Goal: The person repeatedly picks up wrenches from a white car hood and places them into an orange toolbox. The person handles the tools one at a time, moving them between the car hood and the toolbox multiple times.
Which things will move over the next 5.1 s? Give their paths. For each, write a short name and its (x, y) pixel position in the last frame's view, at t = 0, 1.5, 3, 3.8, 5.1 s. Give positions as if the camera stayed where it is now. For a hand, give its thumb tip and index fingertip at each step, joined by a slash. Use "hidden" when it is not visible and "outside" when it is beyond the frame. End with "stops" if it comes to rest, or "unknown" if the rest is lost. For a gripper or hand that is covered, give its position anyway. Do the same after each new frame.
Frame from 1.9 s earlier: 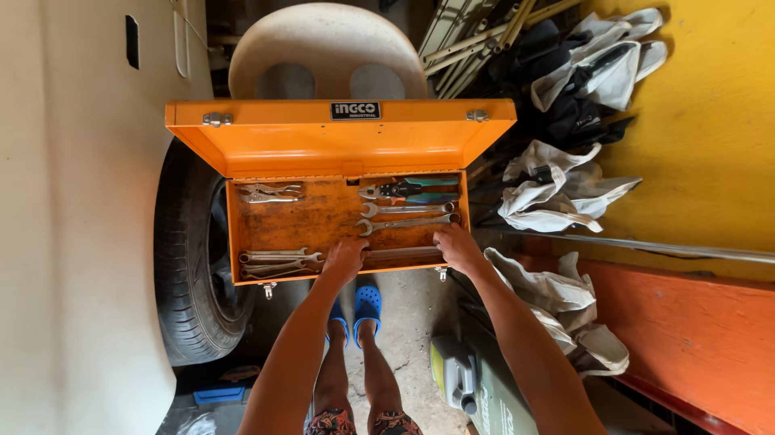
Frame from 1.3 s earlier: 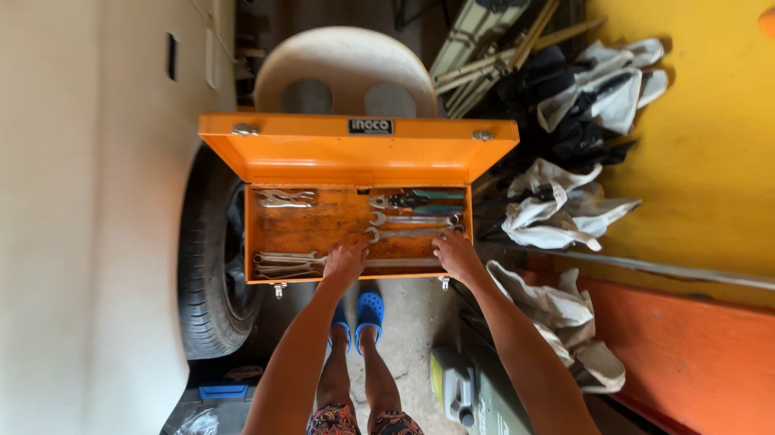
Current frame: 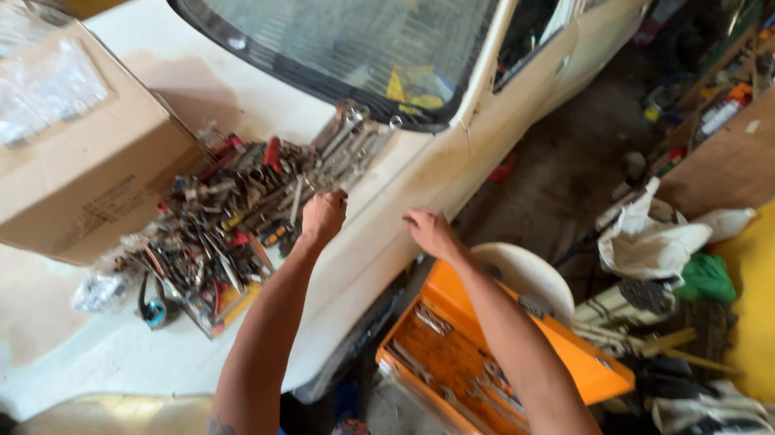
shiny combination wrench: (378, 145) (386, 150) (428, 194) (535, 289) (495, 377)
left hand: (343, 200)/(345, 199) (342, 160)/(342, 158) (362, 199)/(368, 188) (490, 276)/(482, 273) (462, 361)/(468, 344)
right hand: (406, 223)/(406, 216) (386, 162)/(392, 166) (424, 200)/(428, 200) (577, 293)/(578, 297) (513, 407)/(520, 398)

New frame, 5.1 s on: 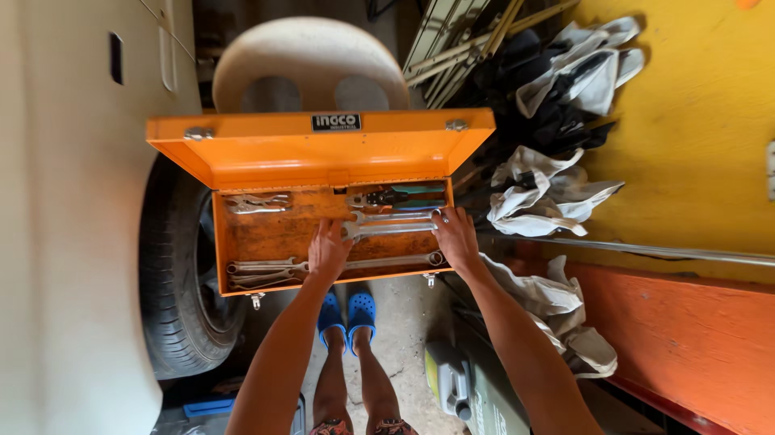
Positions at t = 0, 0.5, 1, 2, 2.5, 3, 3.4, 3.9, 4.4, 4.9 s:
small combination wrench: outside outside outside outside outside outside outside outside outside (281, 268)
left hand: (351, 242)/(341, 218) (353, 239)/(344, 219) (342, 234)/(334, 217) outside outside outside outside outside (19, 184)/(64, 187) (266, 259)/(261, 242)
right hand: (435, 232)/(434, 219) (431, 224)/(432, 215) (434, 234)/(429, 219) outside outside outside outside outside (140, 230)/(152, 229) (357, 202)/(362, 215)

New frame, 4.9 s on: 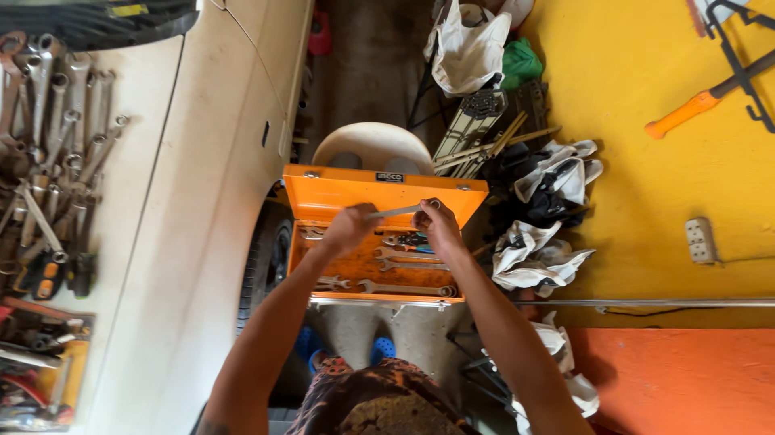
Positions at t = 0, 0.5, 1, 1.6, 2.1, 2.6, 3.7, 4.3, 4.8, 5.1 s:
small combination wrench: (398, 211) (357, 223) (309, 229) (335, 252) (336, 256) (329, 258) hidden hidden hidden hidden
left hand: (382, 219)/(377, 215) (355, 209)/(357, 214) (314, 227)/(313, 237) (322, 254)/(321, 251) (321, 262)/(324, 260) (318, 267)/(320, 261) (90, 260)/(92, 262) (102, 201)/(105, 200) (119, 184)/(113, 175) (104, 180)/(103, 180)
right hand: (424, 201)/(425, 208) (369, 247)/(364, 249) (347, 224)/(350, 207) (359, 259)/(358, 256) (355, 261)/(352, 258) (347, 260)/(345, 256) (177, 237)/(171, 233) (169, 203)/(166, 198) (152, 167)/(155, 162) (146, 160)/(157, 152)

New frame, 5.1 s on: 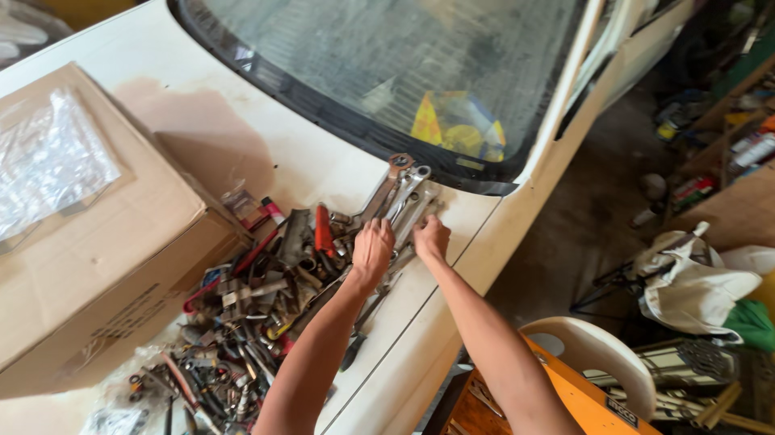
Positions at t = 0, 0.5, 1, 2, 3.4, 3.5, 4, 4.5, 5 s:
medium silver combination wrench: (415, 213) (415, 221) (491, 241) outside outside outside outside outside outside
left hand: (386, 229)/(384, 228) (363, 236)/(362, 224) (450, 244)/(445, 254) outside (608, 397)/(596, 400) (605, 397)/(598, 400) (596, 433)/(581, 421) outside/(582, 425) outside
right hand: (414, 225)/(424, 223) (411, 226)/(416, 231) (466, 236)/(468, 236) outside outside outside outside outside outside

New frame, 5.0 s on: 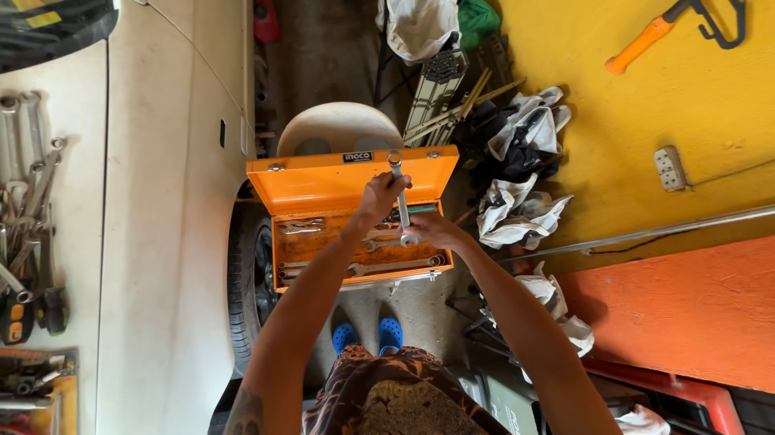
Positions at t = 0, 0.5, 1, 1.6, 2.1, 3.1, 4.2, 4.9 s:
medium silver combination wrench: (401, 199) (398, 200) (402, 227) (402, 224) (402, 223) (390, 252) stops
left hand: (404, 179)/(403, 184) (390, 213)/(386, 214) (382, 238)/(380, 228) (377, 230)/(377, 223) (378, 230)/(374, 219) (154, 195)/(148, 194) (25, 218)/outside (27, 219)/(15, 215)
right hand: (404, 229)/(400, 231) (424, 202)/(427, 196) (434, 225)/(436, 225) (424, 223)/(429, 218) (426, 226)/(430, 215) (253, 159)/(255, 154) (47, 186)/(58, 188) (74, 179)/(92, 178)

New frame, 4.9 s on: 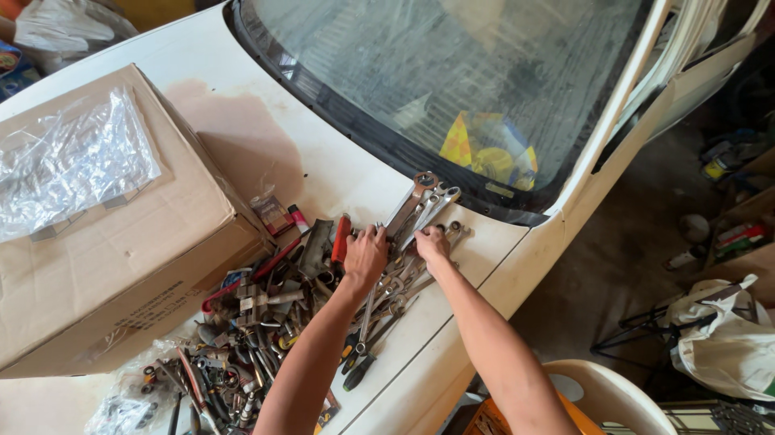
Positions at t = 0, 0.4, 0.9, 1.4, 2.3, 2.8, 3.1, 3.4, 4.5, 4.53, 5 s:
large chrome combination wrench: (427, 219) (432, 218) (432, 217) (495, 243) outside outside outside outside outside outside outside
left hand: (386, 243)/(382, 234) (394, 256)/(394, 242) (386, 260)/(388, 243) (465, 271)/(456, 278) (741, 410)/(733, 421) outside outside outside outside outside outside
right hand: (416, 233)/(421, 237) (406, 231)/(428, 227) (415, 225)/(423, 225) (474, 248)/(477, 243) outside outside outside outside outside outside outside

